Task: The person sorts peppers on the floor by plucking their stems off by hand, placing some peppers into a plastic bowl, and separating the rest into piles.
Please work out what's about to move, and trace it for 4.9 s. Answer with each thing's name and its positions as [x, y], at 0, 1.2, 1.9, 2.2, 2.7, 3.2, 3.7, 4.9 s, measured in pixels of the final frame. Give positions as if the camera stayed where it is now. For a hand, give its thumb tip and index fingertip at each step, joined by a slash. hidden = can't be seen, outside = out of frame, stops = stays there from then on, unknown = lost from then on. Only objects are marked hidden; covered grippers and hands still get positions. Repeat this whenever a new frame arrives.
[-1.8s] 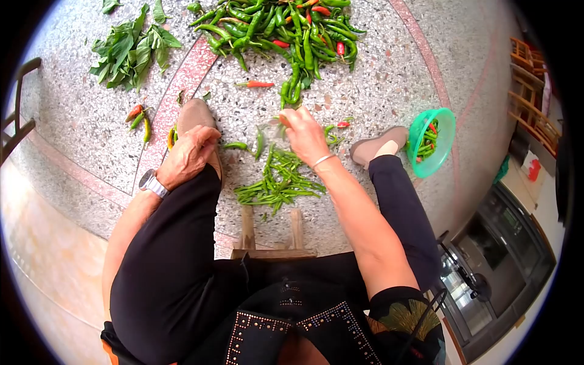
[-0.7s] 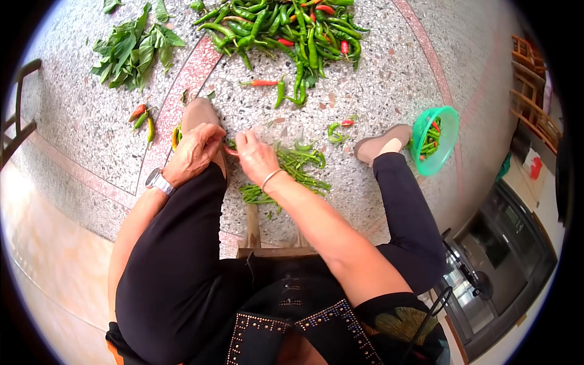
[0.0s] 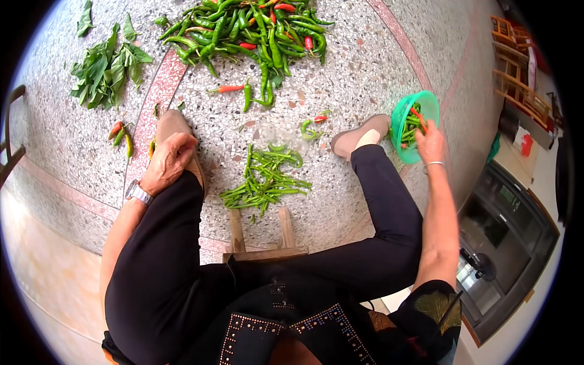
curled green pepper: [308, 130] [231, 150] [207, 141] [204, 143] [201, 146] stops
slender orange-red pepper: [230, 89] [230, 89] [230, 89] [230, 89] [230, 89] [230, 89] [230, 89] [213, 87]
curved green pepper: [277, 148] [277, 148] [277, 148] [285, 131] [297, 152] [280, 92] [277, 89] hidden
straight green pepper: [247, 97] [247, 97] [247, 97] [247, 97] [247, 97] [247, 97] [247, 97] [211, 96]
left hand: [190, 151]/[193, 145] [218, 158]/[226, 135] [194, 136]/[199, 143] [196, 141]/[203, 141] [196, 149]/[199, 146] [192, 150]/[199, 146] [190, 152]/[196, 148] [185, 153]/[192, 148]
right hand: [419, 130]/[424, 127] [237, 149]/[231, 157] [284, 143]/[284, 138] [289, 139]/[292, 134] [297, 156]/[302, 147] [268, 95]/[282, 90] [265, 92]/[279, 85] [226, 98]/[221, 86]

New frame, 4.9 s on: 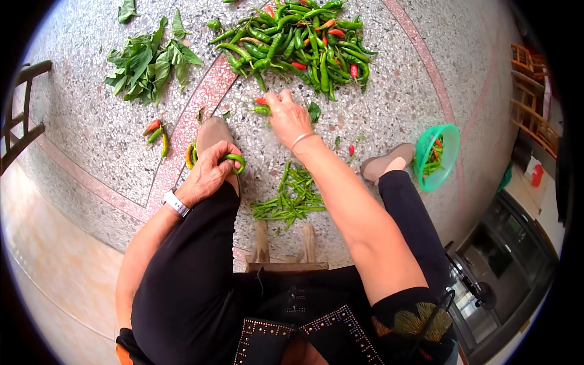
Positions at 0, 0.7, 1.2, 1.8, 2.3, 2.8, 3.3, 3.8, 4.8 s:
curled green pepper: [238, 160] [241, 155] [243, 137] hidden hidden hidden hidden hidden hidden
small red pepper: [351, 151] [351, 151] [351, 151] [351, 151] [351, 151] [353, 148] [344, 149] [341, 144] hidden
slender orange-red pepper: [262, 101] [280, 101] hidden hidden hidden hidden hidden hidden hidden
straight green pepper: [262, 110] [290, 109] [277, 113] [407, 128] hidden hidden hidden hidden hidden
left hand: [231, 163]/[239, 159] [236, 159]/[242, 155] [234, 139]/[242, 134] [247, 159]/[250, 150] [242, 154]/[244, 151] stops
right hand: [274, 114]/[271, 101] [286, 120]/[294, 116] [268, 124]/[267, 129] [396, 131]/[397, 129] [447, 168]/[456, 169] [351, 148]/[357, 144] [350, 146]/[344, 138] [350, 142]/[344, 142] [369, 139]/[375, 129]

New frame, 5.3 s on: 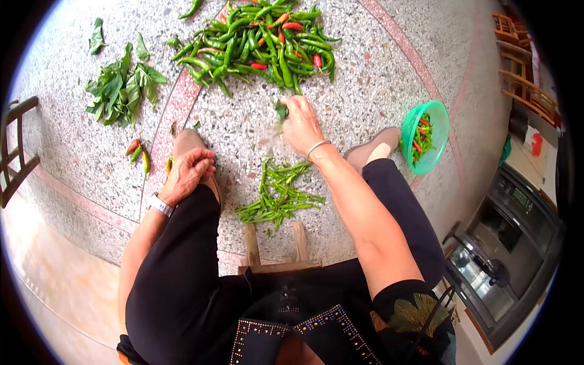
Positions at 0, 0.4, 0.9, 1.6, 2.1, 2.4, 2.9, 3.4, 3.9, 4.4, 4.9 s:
plump red pepper: [317, 60] [317, 60] [317, 60] [317, 60] [317, 60] [317, 60] [326, 102] hidden hidden hidden hidden
bunch of green peppers: hidden hidden hidden hidden [318, 128] [321, 122] [326, 121] [315, 128] [363, 142] [430, 135] hidden
left hand: [208, 161]/[214, 159] [184, 135]/[189, 124] [232, 115]/[250, 77] [212, 182]/[225, 157] [207, 190]/[211, 154] stops
right hand: [290, 119]/[285, 107] [313, 83]/[310, 79] [267, 93]/[273, 58] [261, 124]/[252, 99] [326, 109]/[332, 105] [328, 105]/[333, 105] [318, 99]/[320, 99] [311, 142]/[314, 136] [364, 129]/[364, 126] [436, 137]/[440, 130] [285, 98]/[290, 94]

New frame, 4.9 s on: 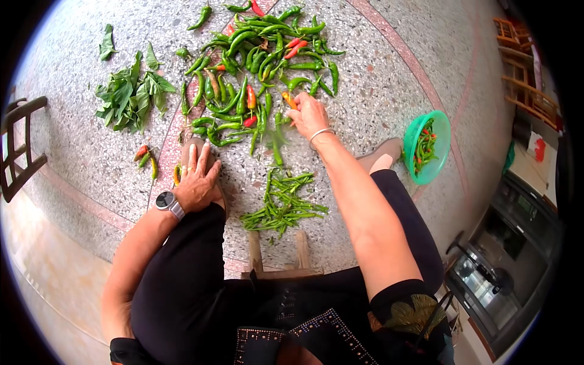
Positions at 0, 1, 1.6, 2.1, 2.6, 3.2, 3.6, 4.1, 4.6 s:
long orange pepper: [290, 101] [271, 131] [263, 138] [260, 139] [260, 143] [270, 136] [276, 140] [285, 148] [282, 151]
left hand: [215, 196]/[218, 162] [224, 173]/[221, 155] [249, 168]/[251, 171] [245, 161]/[249, 169] [240, 158]/[241, 160] [240, 152]/[245, 150] [250, 168]/[257, 160] [254, 183]/[261, 175] [253, 182]/[259, 179]
right hand: [290, 110]/[295, 106] [268, 136]/[269, 136] [255, 142]/[259, 145] [251, 148]/[257, 150] [248, 150]/[251, 148] [264, 139]/[262, 132] [271, 145]/[269, 135] [288, 148]/[280, 143] [281, 151]/[271, 143]

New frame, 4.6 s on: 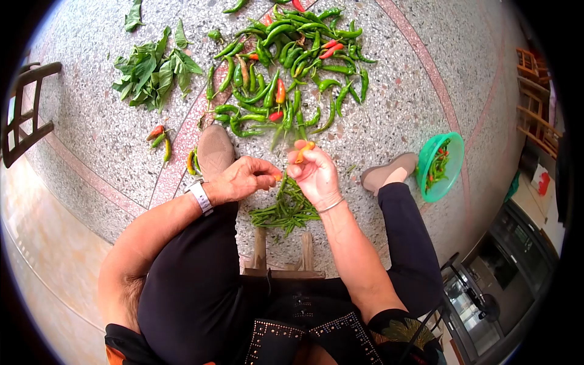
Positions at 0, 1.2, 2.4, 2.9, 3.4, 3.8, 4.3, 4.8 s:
long orange pepper: [305, 151] [285, 211] stops
bunch of green peppers: hidden hidden [353, 126] [343, 133] [297, 134] [349, 150] [329, 148] [334, 155]
left hand: [275, 179]/[280, 176] [272, 222]/[279, 190] [218, 124]/[229, 109] [235, 120]/[238, 89] [274, 124]/[276, 106] [287, 117]/[289, 100] [260, 150]/[246, 140] [289, 134]/[290, 128]
right hand: [308, 151]/[298, 142] [310, 161]/[306, 154] [360, 116]/[357, 113] [337, 120]/[339, 119] [295, 139]/[309, 127] [345, 145]/[344, 139] [316, 149]/[325, 153] [325, 153]/[324, 147]

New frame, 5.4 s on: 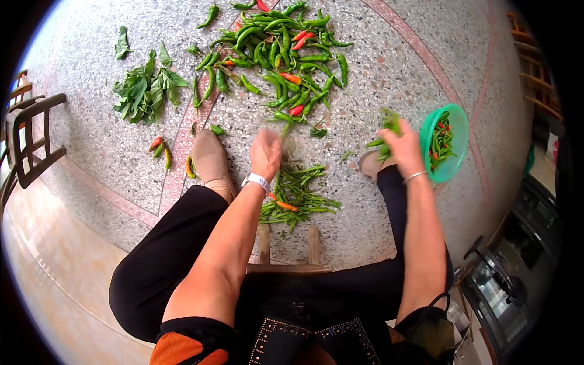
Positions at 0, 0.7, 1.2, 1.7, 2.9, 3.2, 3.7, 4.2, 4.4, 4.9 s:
bunch of green peppers: [387, 135] [442, 142] stops
thin light green pepper: [286, 130] [291, 132] [301, 155] [313, 153] [302, 167] hidden hidden hidden hidden hidden
stubby green pepper: [217, 130] [217, 130] [217, 130] [217, 130] [217, 130] [217, 130] [217, 130] [218, 127] [227, 130] [222, 148]
left hand: [277, 141]/[273, 139] [287, 142]/[289, 143] [297, 154]/[301, 154] [309, 156]/[312, 158] [305, 153]/[308, 158] [273, 136]/[270, 142] [174, 170]/[172, 172] [185, 169]/[184, 169] [180, 156]/[179, 150] [217, 149]/[222, 140]
right hand: [382, 131]/[385, 126] [405, 131]/[402, 125] [305, 140]/[307, 146] [316, 142]/[318, 153] [310, 152]/[305, 148] [291, 150]/[288, 146] [235, 143]/[231, 130] [222, 134]/[224, 128] [230, 136]/[227, 137] [229, 148]/[223, 154]

